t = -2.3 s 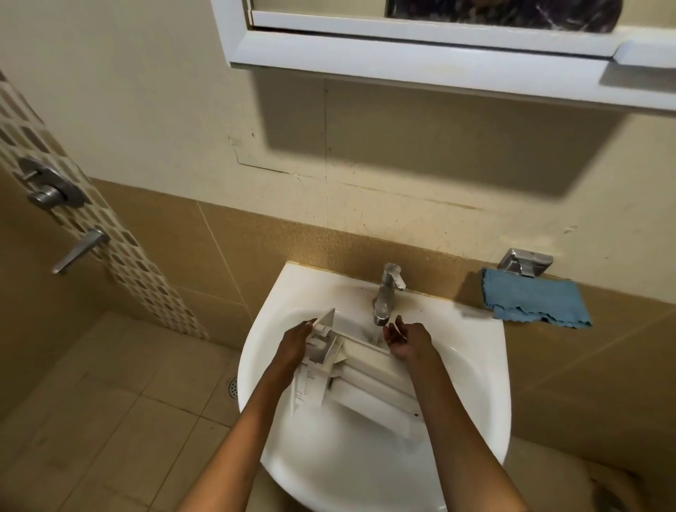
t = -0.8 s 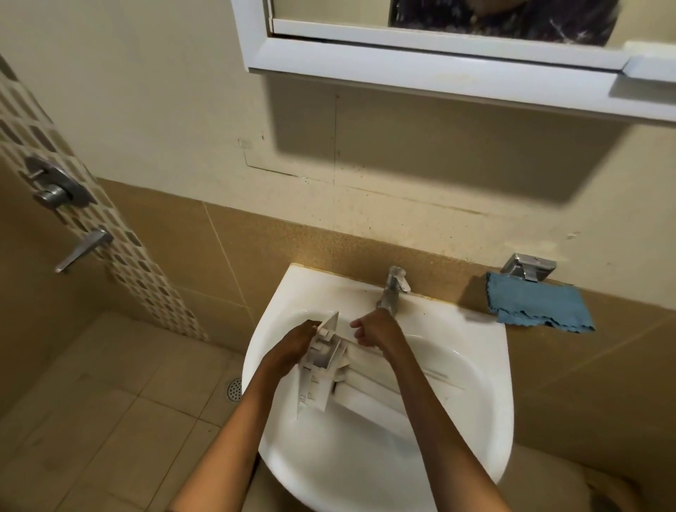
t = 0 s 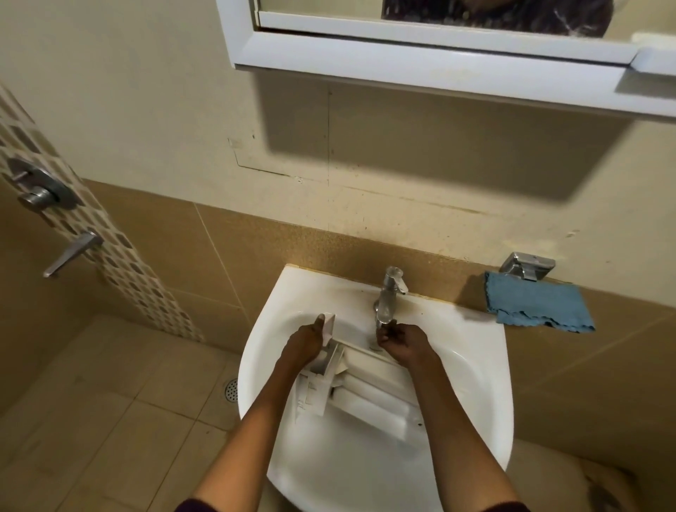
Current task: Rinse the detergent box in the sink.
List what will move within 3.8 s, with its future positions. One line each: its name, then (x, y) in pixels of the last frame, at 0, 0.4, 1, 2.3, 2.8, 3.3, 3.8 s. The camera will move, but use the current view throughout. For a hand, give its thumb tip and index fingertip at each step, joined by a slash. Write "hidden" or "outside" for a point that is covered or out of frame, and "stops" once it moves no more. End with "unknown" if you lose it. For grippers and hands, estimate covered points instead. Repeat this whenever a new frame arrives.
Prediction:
left hand: (319, 314)/(323, 339) (315, 320)/(310, 342) (311, 322)/(312, 335) (311, 330)/(313, 340) (309, 329)/(312, 339) (314, 332)/(316, 342) (323, 323)/(321, 325)
right hand: (390, 337)/(391, 327) (374, 320)/(375, 312) (407, 357)/(405, 336) (439, 367)/(431, 365) (437, 353)/(427, 354) (422, 355)/(419, 355) (403, 347)/(393, 346)

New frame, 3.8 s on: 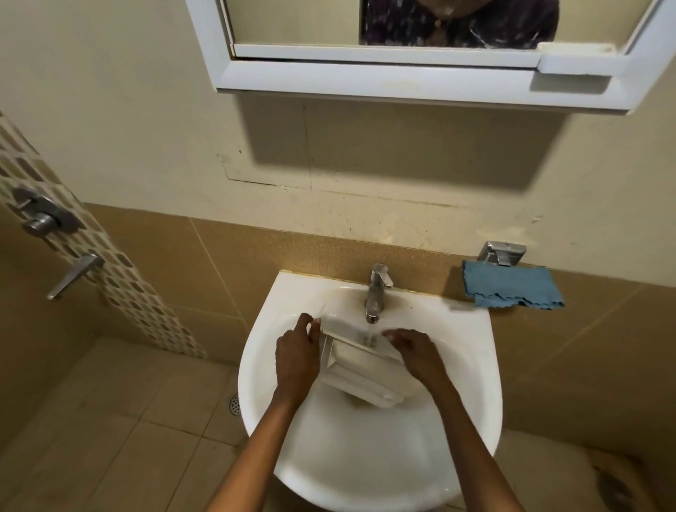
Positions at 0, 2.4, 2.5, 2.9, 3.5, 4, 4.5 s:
white Whirlpool detergent drawer: (361, 368) hidden hidden (341, 340) (349, 344) (345, 334) (349, 338)

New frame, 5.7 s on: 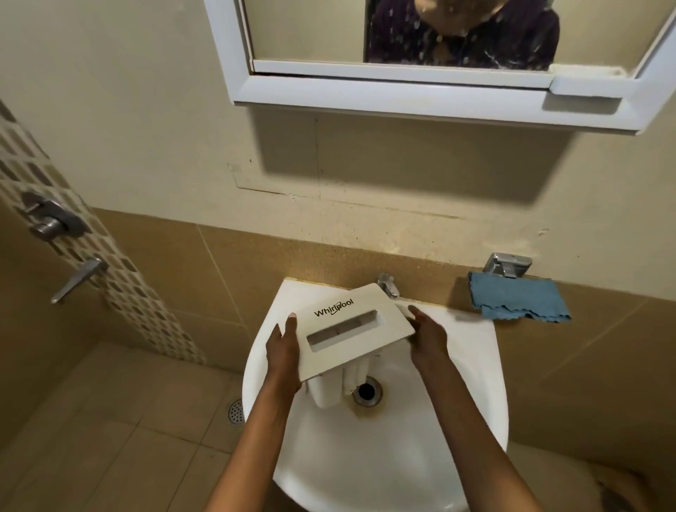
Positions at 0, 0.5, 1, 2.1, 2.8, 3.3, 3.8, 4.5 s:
white Whirlpool detergent drawer: (345, 343) (344, 346) (342, 348) (350, 347) (354, 347) (356, 330) (336, 355) (323, 323)

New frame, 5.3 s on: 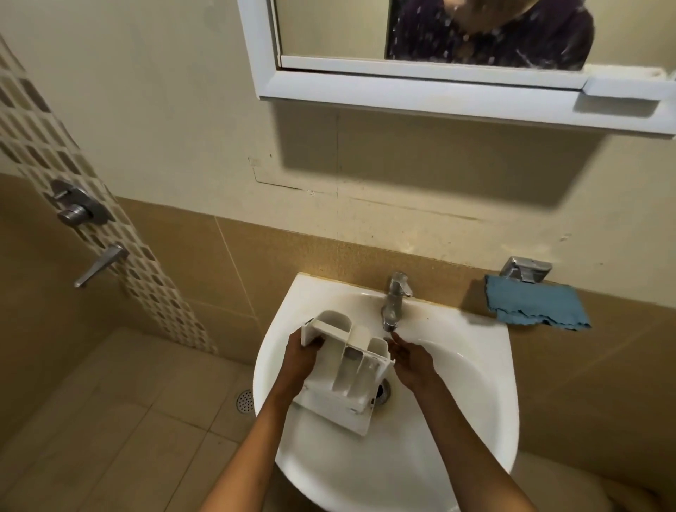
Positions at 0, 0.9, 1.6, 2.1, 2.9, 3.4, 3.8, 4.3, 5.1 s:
white Whirlpool detergent drawer: (343, 372) (356, 382) stops
left hand: (319, 340)/(325, 324) (335, 350)/(335, 334) (334, 350)/(335, 333) (334, 350)/(334, 333) (333, 351)/(333, 331) (332, 353)/(334, 336) stops
right hand: (400, 346)/(390, 339) (386, 305)/(397, 303) (352, 320)/(359, 318) (364, 331)/(361, 324) (405, 347)/(392, 351) (392, 351)/(392, 343) (392, 334)/(385, 332) (385, 339)/(383, 340) (379, 341)/(380, 345)

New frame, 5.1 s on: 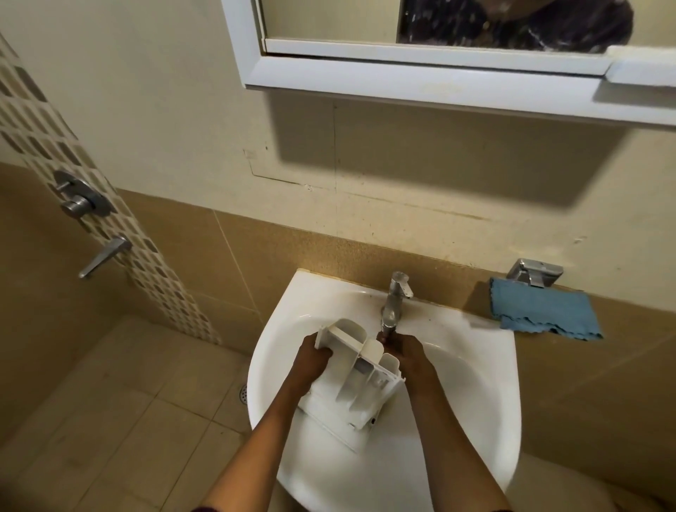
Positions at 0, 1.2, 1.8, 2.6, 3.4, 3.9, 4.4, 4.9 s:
white Whirlpool detergent drawer: (351, 382) (351, 385) (350, 385) (377, 382) (388, 364) (379, 364) (382, 372) (384, 379)
left hand: (326, 355)/(328, 338) (326, 354)/(331, 335) (327, 355)/(335, 341) (384, 333)/(384, 308) (336, 335)/(332, 356) (325, 323)/(311, 340) (330, 330)/(319, 353) (327, 346)/(320, 359)
right hand: (378, 342)/(378, 347) (388, 359)/(389, 341) (382, 364)/(388, 353) (402, 371)/(423, 325) (441, 366)/(436, 364) (418, 366)/(428, 348) (423, 376)/(433, 356) (443, 372)/(458, 360)

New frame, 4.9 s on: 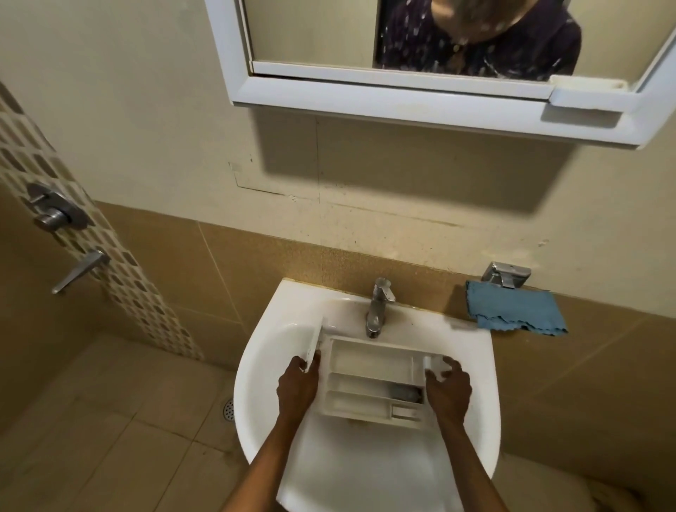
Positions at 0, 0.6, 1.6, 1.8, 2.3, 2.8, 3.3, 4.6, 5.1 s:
white Whirlpool detergent drawer: (370, 382) (353, 378) (360, 375) (361, 375) (365, 379) (350, 374) (326, 345) (342, 320) (336, 325)
left hand: (314, 352)/(306, 365) (303, 354)/(296, 377) (308, 345)/(298, 360) (308, 346)/(299, 362) (316, 345)/(307, 361) (307, 328)/(291, 340) (341, 318)/(317, 279) (356, 296)/(346, 248) (348, 301)/(336, 255)
right hand: (426, 372)/(440, 360) (366, 349)/(355, 342) (383, 361)/(384, 361) (391, 320)/(400, 317) (388, 290)/(383, 300) (373, 289)/(385, 305) (357, 258)/(358, 283) (383, 248)/(381, 257) (372, 253)/(371, 262)

